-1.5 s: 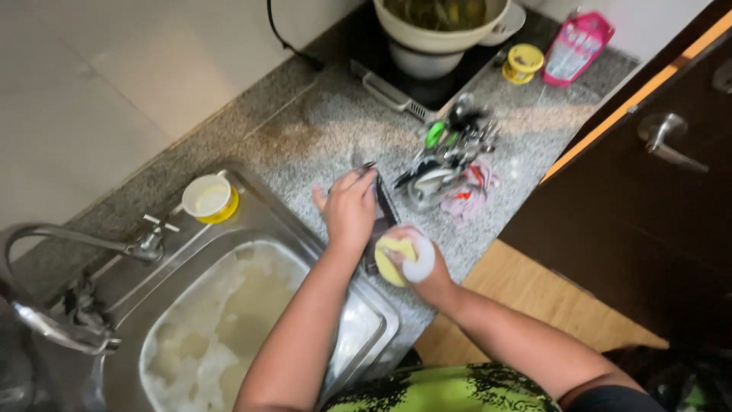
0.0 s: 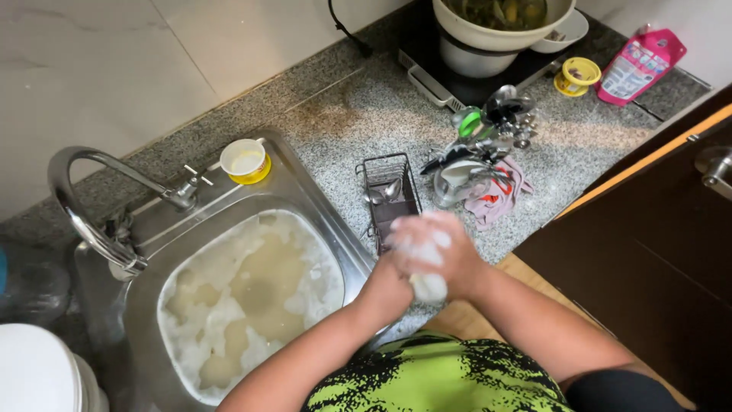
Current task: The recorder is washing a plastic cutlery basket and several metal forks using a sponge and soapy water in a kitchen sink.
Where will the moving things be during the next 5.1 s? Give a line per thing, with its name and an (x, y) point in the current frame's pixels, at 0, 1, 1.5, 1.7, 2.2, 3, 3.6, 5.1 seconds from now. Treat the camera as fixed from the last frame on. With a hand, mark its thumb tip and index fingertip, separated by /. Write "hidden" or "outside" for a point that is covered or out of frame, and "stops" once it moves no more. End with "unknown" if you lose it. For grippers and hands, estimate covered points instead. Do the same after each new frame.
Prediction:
yellow soapy sponge: (427, 282) (489, 267) (490, 282) (503, 283) (590, 233) (592, 182) (556, 173) (473, 224)
metal fork: hidden (452, 272) (463, 265) (474, 274) (542, 214) (566, 148) (547, 146) (537, 191)
left hand: (415, 259)/(419, 261) (445, 273)/(442, 286) (449, 269)/(452, 289) (467, 283)/(460, 299) (437, 229)/(442, 210) (447, 206)/(451, 184) (455, 204)/(457, 183) (472, 227)/(471, 209)
right hand: (392, 279)/(393, 263) (459, 252)/(453, 243) (454, 262)/(451, 253) (460, 275)/(456, 266) (553, 227)/(536, 207) (558, 181)/(539, 157) (521, 160)/(511, 152) (472, 216)/(482, 199)

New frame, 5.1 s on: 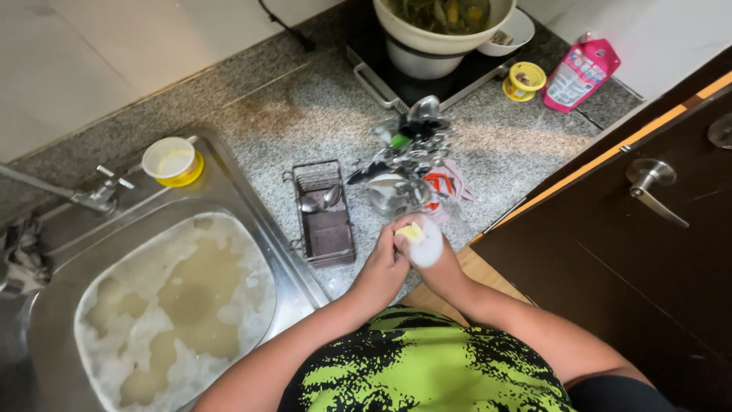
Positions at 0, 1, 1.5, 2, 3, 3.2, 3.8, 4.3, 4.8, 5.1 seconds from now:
yellow soapy sponge: (414, 236) (331, 280) (342, 277) (360, 263) (378, 241) (374, 248) (353, 276) (397, 257) (339, 242) (352, 228)
dark wire cutlery basket: (323, 214) (338, 212) (344, 209) (341, 202) (335, 199) (336, 201) (327, 210) (345, 203) (304, 176) (294, 182)
small metal spoon: (309, 205) (328, 206) (233, 207) (285, 258) (291, 247) (284, 251) (260, 261) (268, 281) (277, 221) (256, 226)
long metal spoon: (332, 197) (332, 197) (332, 197) (333, 196) (303, 227) (311, 215) (345, 207) stops
left hand: (407, 241)/(410, 221) (315, 206)/(318, 203) (216, 202)/(217, 202) (329, 235)/(317, 229) (287, 255)/(289, 254) (309, 244)/(310, 246) (310, 238)/(303, 235) (321, 249)/(319, 244) (292, 224)/(282, 208) (266, 225)/(262, 217)
right hand: (413, 228)/(423, 210) (329, 275)/(320, 266) (341, 268)/(332, 261) (353, 250)/(341, 248) (366, 227)/(356, 231) (360, 238)/(355, 242) (336, 272)/(335, 263) (379, 246)/(388, 243) (323, 246)/(324, 223) (336, 230)/(339, 211)

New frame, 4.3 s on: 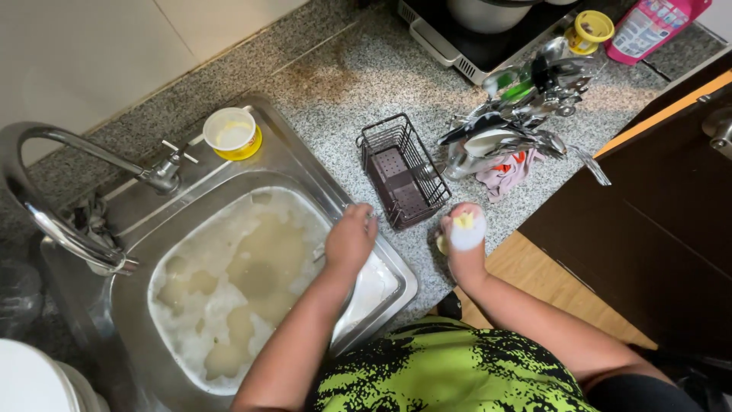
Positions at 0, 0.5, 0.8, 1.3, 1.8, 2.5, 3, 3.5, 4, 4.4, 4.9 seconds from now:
yellow soapy sponge: (460, 228) (396, 213) (407, 199) (437, 213) (449, 218) (444, 234) (451, 223) (446, 254) (431, 215) (469, 226) (623, 216)
dark wire cutlery basket: (401, 172) (360, 143) (348, 151) (353, 171) stops
small metal spoon: (321, 255) (325, 193) (302, 199) (372, 243) (409, 214) (410, 239) (438, 261) (413, 299) (422, 249) (441, 250) (458, 232)
long metal spoon: (428, 172) (428, 172) (428, 172) (401, 181) (453, 284) (464, 273) (465, 281) (437, 291) (443, 260) (449, 230) (571, 202)
left hand: (374, 222)/(371, 216) (343, 196)/(330, 180) (314, 198)/(309, 190) (383, 240)/(385, 231) (415, 223)/(411, 194) (411, 219)/(407, 209) (424, 215)/(438, 222) (420, 244)/(424, 253) (422, 246)/(430, 247) (445, 246)/(444, 245) (458, 226)/(463, 227)
right hand: (439, 216)/(449, 213) (380, 218)/(379, 193) (390, 201)/(391, 181) (425, 201)/(427, 177) (428, 216)/(431, 200) (434, 234)/(439, 221) (425, 222)/(432, 221) (425, 240)/(421, 230) (418, 208)/(421, 198) (448, 218)/(451, 219) (599, 194)/(593, 186)

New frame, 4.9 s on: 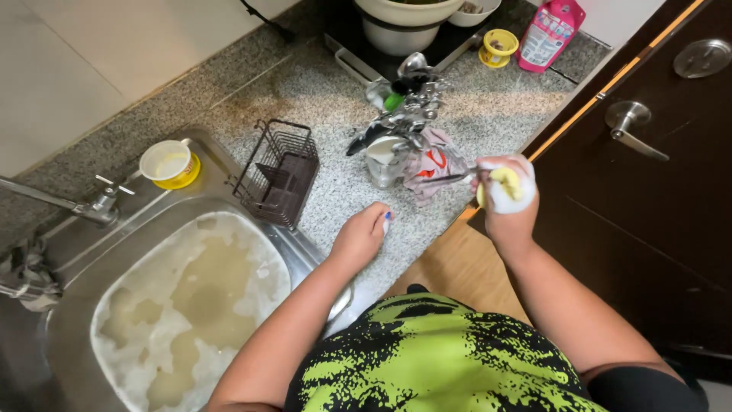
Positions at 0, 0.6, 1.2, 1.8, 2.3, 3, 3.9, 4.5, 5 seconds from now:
yellow soapy sponge: (503, 185) (461, 165) (445, 170) (458, 163) (497, 148) (439, 148) (434, 190) (428, 201) (414, 216)
small metal spoon: (387, 224) (405, 217) (403, 205) (413, 193) (410, 200) (410, 200) (415, 201) (367, 190) (372, 162)
long metal spoon: (454, 177) (446, 141) (422, 146) (430, 141) (460, 136) (419, 134) stops
left hand: (385, 219)/(391, 220) (406, 214)/(409, 209) (401, 207)/(396, 188) (411, 191)/(414, 181) (407, 200)/(408, 186) (408, 202)/(409, 192) (411, 205)/(414, 185) (358, 183)/(372, 174) (367, 164)/(371, 161)
right hand: (482, 171)/(478, 165) (443, 150)/(435, 144) (419, 163)/(418, 153) (438, 159)/(429, 148) (482, 129)/(484, 120) (419, 148)/(422, 125) (418, 198)/(429, 186) (403, 199)/(405, 205) (393, 219)/(398, 219)

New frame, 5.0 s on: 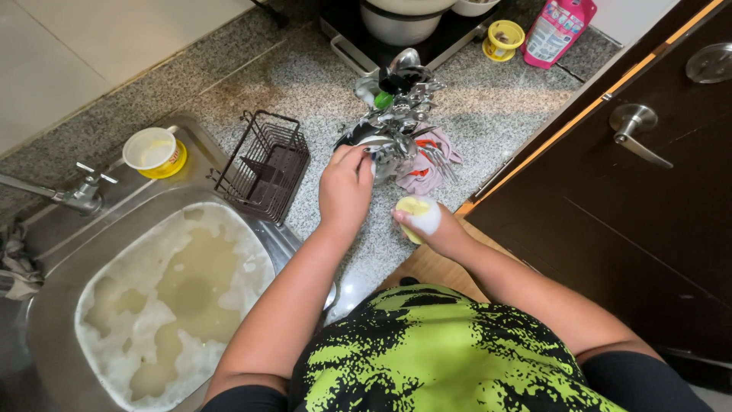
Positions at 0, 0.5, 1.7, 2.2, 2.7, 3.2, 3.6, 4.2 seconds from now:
yellow soapy sponge: (413, 215) (403, 215) (396, 219) (395, 220) (362, 194) (350, 203) (287, 251) (272, 299)
dark wire cutlery basket: (263, 166) (263, 166) (263, 166) (263, 166) (282, 148) (285, 185) (332, 245) (253, 309)
left hand: (368, 160)/(373, 156) (378, 165)/(379, 160) (374, 165)/(370, 172) (373, 178)/(370, 167) (306, 185)/(283, 164) (287, 197)/(280, 205) (299, 266)/(304, 270) (248, 319)/(259, 320)
right hand: (392, 217)/(397, 217) (385, 215)/(388, 213) (379, 217)/(384, 219) (378, 216)/(383, 215) (354, 195)/(351, 184) (349, 198)/(342, 185) (275, 243)/(258, 224) (281, 305)/(255, 289)

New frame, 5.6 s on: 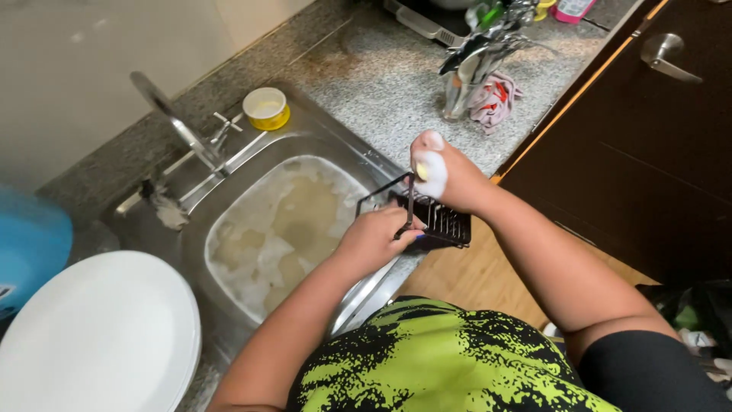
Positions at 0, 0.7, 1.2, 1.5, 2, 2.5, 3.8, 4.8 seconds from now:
yellow soapy sponge: (424, 172) (427, 154) (443, 146) (444, 163) (471, 170) (438, 177) (438, 171) (449, 168)
dark wire cutlery basket: (417, 217) (393, 185) (417, 172) (415, 172) (425, 171) (423, 190) (416, 185) (423, 173)
left hand: (417, 235)/(412, 232) (430, 193)/(423, 194) (426, 181)/(427, 180) (431, 179)/(428, 186) (433, 172)/(432, 177) (402, 160)/(405, 162) (383, 164)/(391, 163) (416, 181)/(414, 185)
right hand: (416, 186)/(417, 174) (435, 152)/(422, 143) (453, 147)/(439, 136) (447, 161)/(433, 153) (470, 162)/(459, 166) (444, 177)/(438, 172) (439, 177)/(435, 169) (452, 163)/(447, 159)

